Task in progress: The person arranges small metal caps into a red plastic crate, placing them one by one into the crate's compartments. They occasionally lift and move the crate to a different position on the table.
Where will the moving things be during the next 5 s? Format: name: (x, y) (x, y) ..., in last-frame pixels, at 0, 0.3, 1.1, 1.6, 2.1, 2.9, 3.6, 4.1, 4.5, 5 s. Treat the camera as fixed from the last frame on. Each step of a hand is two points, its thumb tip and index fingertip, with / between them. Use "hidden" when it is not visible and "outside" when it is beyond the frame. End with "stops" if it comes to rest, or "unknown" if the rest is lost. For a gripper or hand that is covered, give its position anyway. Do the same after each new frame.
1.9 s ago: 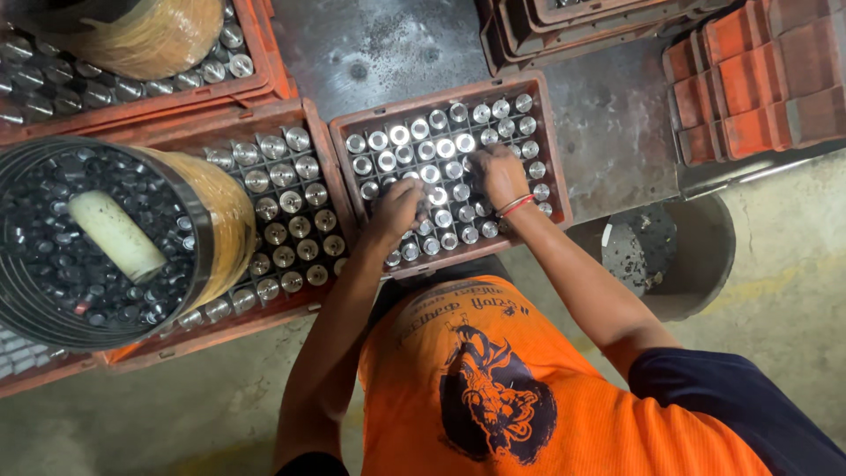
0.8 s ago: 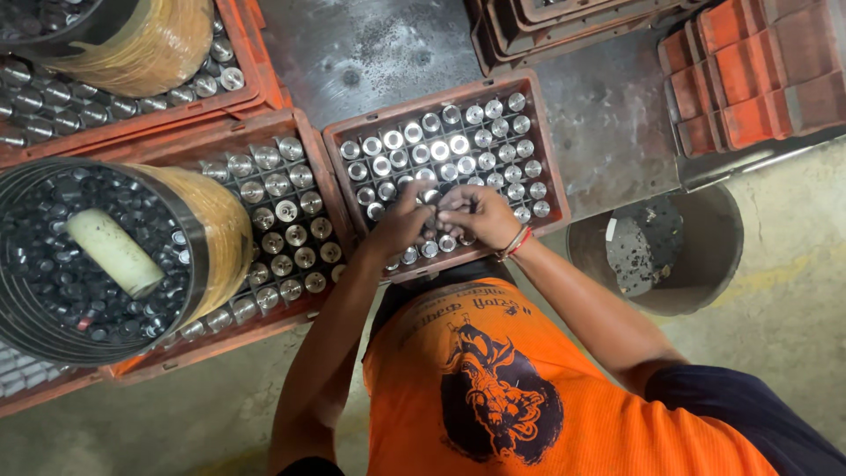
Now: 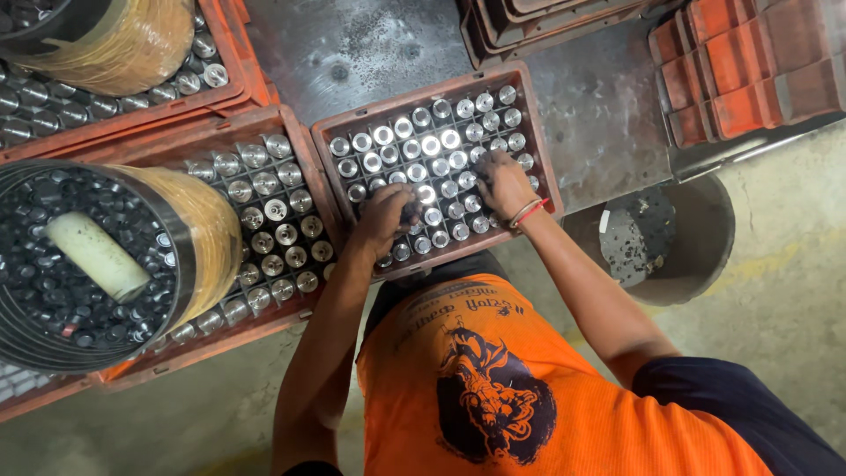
handful of small dark caps: (411, 212) (411, 210) (409, 206) (418, 204) (408, 210) (422, 201) (424, 193) (422, 187) (421, 188) (416, 206)
left hand: (411, 196)/(418, 201) (413, 193)/(420, 199) (415, 198)/(417, 198) (418, 194)/(416, 191) (408, 191)/(418, 195) (426, 193)/(423, 188) (429, 180)/(434, 184) (427, 176)/(431, 185) (427, 174)/(432, 181) (412, 193)/(417, 191)
right hand: (480, 180)/(479, 170) (476, 172)/(478, 166) (469, 196)/(466, 176) (434, 203)/(433, 193) (478, 216)/(479, 201) (445, 212)/(450, 190) (461, 195)/(459, 178) (474, 207)/(469, 189) (476, 191)/(478, 181) (504, 205)/(511, 194)

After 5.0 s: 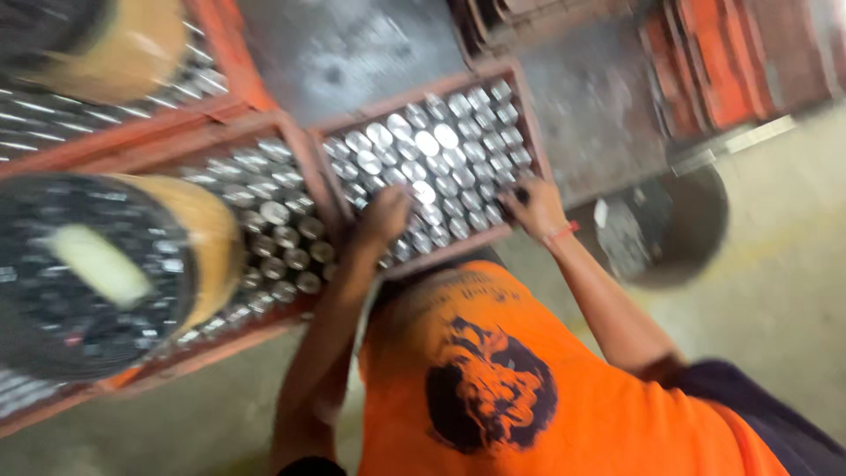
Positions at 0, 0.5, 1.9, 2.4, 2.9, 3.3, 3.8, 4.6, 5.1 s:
handful of small dark caps: (415, 205) (411, 223) (422, 226) (453, 230) (447, 228) (437, 230) (442, 212) (443, 213) (418, 183)
left hand: (409, 192)/(415, 190) (412, 202)/(419, 210) (424, 210)/(430, 215) (456, 231)/(461, 206) (450, 224)/(443, 210) (435, 221)/(441, 228) (450, 205)/(446, 201) (446, 205)/(453, 206) (421, 162)/(421, 165)
right hand: (502, 199)/(508, 188) (482, 231)/(483, 227) (491, 218)/(496, 211) (464, 244)/(462, 231) (475, 212)/(477, 206) (478, 192)/(480, 190) (472, 215)/(464, 201) (486, 182)/(482, 174) (495, 193)/(483, 173)

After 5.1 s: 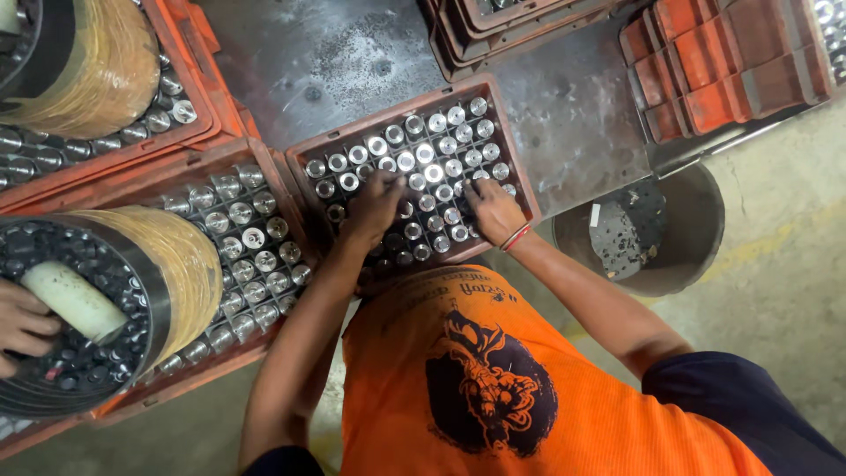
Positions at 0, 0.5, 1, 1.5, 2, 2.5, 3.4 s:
handful of small dark caps: (400, 198) (413, 196) (423, 199) (434, 200) (428, 201) (420, 192) (427, 197)
left hand: (403, 178)/(404, 180) (414, 178)/(424, 187) (427, 187)/(430, 196) (442, 199)/(439, 183) (433, 203)/(435, 192) (426, 187)/(427, 187) (430, 197)/(434, 194)
right hand: (479, 205)/(467, 185) (471, 211)/(467, 196) (469, 191)/(468, 181) (448, 208)/(443, 189) (467, 173)/(465, 169) (465, 187)/(461, 165) (443, 159)/(446, 162)

